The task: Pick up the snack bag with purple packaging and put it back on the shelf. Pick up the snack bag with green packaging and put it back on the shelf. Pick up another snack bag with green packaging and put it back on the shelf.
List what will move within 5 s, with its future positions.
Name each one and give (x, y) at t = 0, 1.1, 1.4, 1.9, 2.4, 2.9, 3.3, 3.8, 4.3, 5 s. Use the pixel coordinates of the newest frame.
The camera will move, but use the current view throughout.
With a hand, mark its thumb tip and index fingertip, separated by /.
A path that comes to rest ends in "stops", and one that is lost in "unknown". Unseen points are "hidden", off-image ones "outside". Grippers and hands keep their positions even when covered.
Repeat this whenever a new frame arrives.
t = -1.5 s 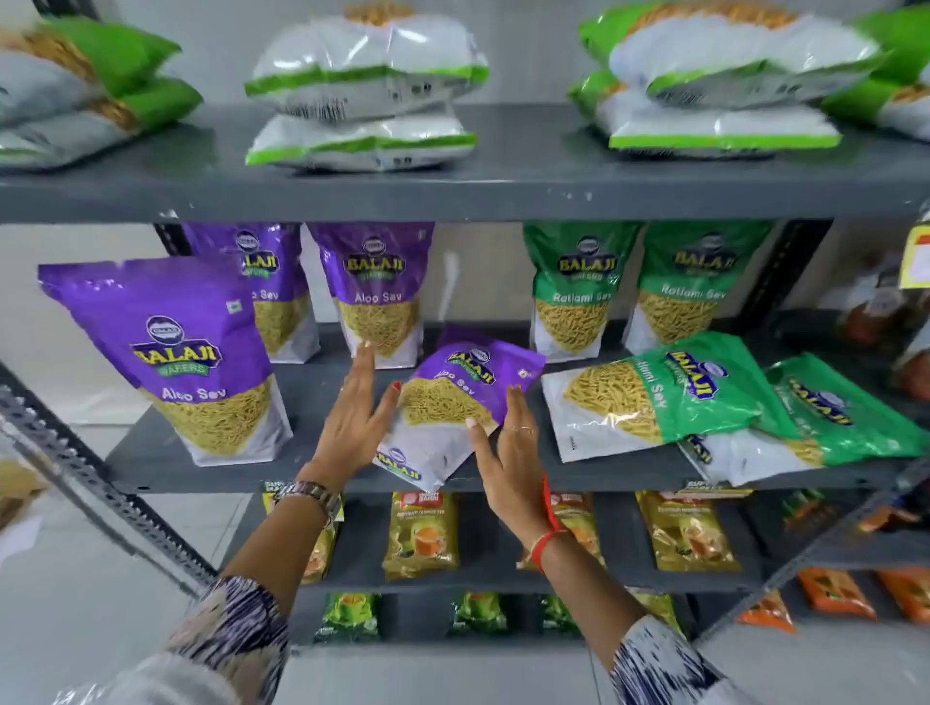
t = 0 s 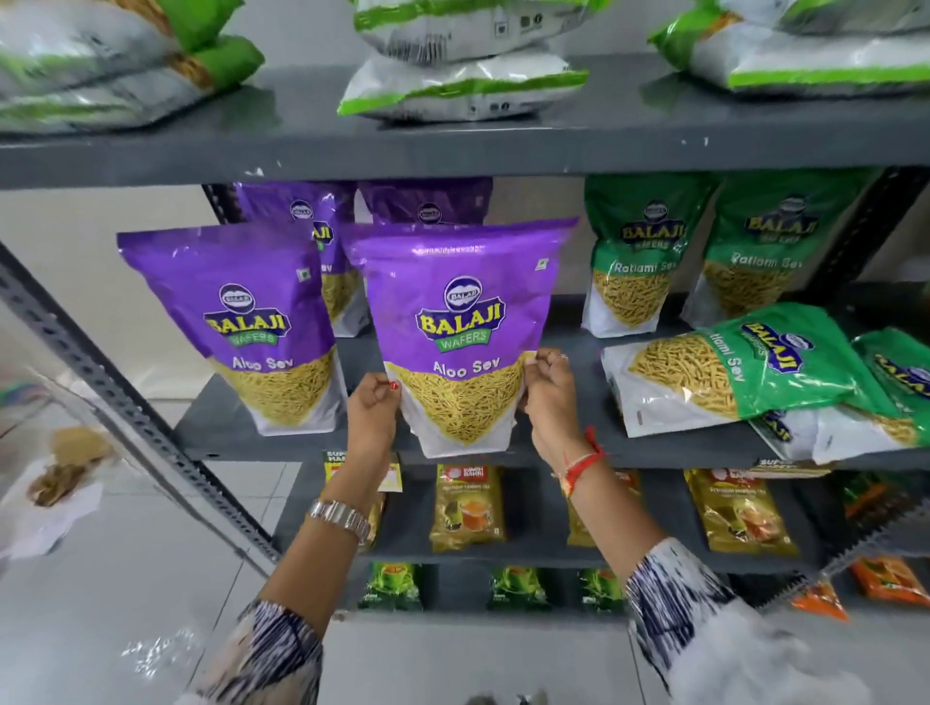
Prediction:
purple Balaji Aloo Sev bag: (459, 340) (424, 331) stops
green Balaji Ratlami Sev bag: (734, 369) (729, 364) (723, 364) (736, 355) (763, 362) (655, 330) (659, 315) stops
green Balaji Ratlami Sev bag: (879, 404) (879, 404) (879, 404) (879, 404) (879, 404) (879, 404) (879, 404) (853, 399) (865, 399) (867, 364)
left hand: (394, 390)/(398, 389) (612, 341)/(614, 331) (695, 330)/(695, 349) (657, 351)/(658, 359) (649, 377)/(663, 374) (581, 351)/(596, 347) (621, 349)/(603, 348) (773, 338)/(768, 342) (807, 372)/(797, 379) (770, 381)/(792, 380)
right hand: (529, 356)/(519, 359) (725, 400)/(740, 410) (725, 407)/(726, 398) (793, 394)/(783, 381) (840, 393)/(830, 381) (721, 336)/(703, 333) (784, 351)/(788, 333) (892, 431)/(876, 441) outside outside

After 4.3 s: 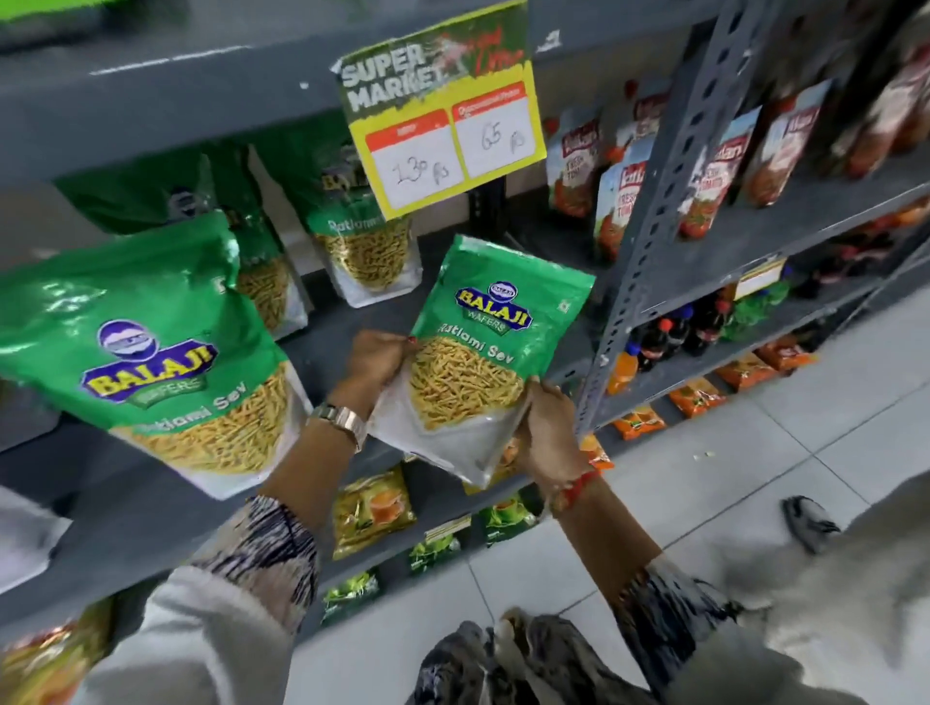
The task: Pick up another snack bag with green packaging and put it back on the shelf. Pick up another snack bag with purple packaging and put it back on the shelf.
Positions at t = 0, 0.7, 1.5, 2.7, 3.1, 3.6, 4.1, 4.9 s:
purple Balaji Aloo Sev bag: (20, 538) (20, 538) (20, 538) (20, 538) (20, 538) (20, 538) (20, 538) outside
green Balaji Ratlami Sev bag: (171, 371) (171, 371) (171, 371) (170, 380) (229, 363) (245, 352) stops
green Balaji Ratlami Sev bag: (477, 353) (432, 340) (430, 298) (446, 291) stops
left hand: (420, 345)/(419, 353) (344, 395)/(349, 396) (375, 341)/(391, 322) (134, 439)/(159, 413) (202, 422)/(204, 403) (156, 461)/(146, 437) outside outside
right hand: (526, 380)/(519, 392) (510, 354)/(495, 343) (488, 291)/(459, 289) (268, 401)/(275, 383) (304, 375)/(305, 365) (313, 424)/(319, 405) (5, 472)/(52, 433) outside

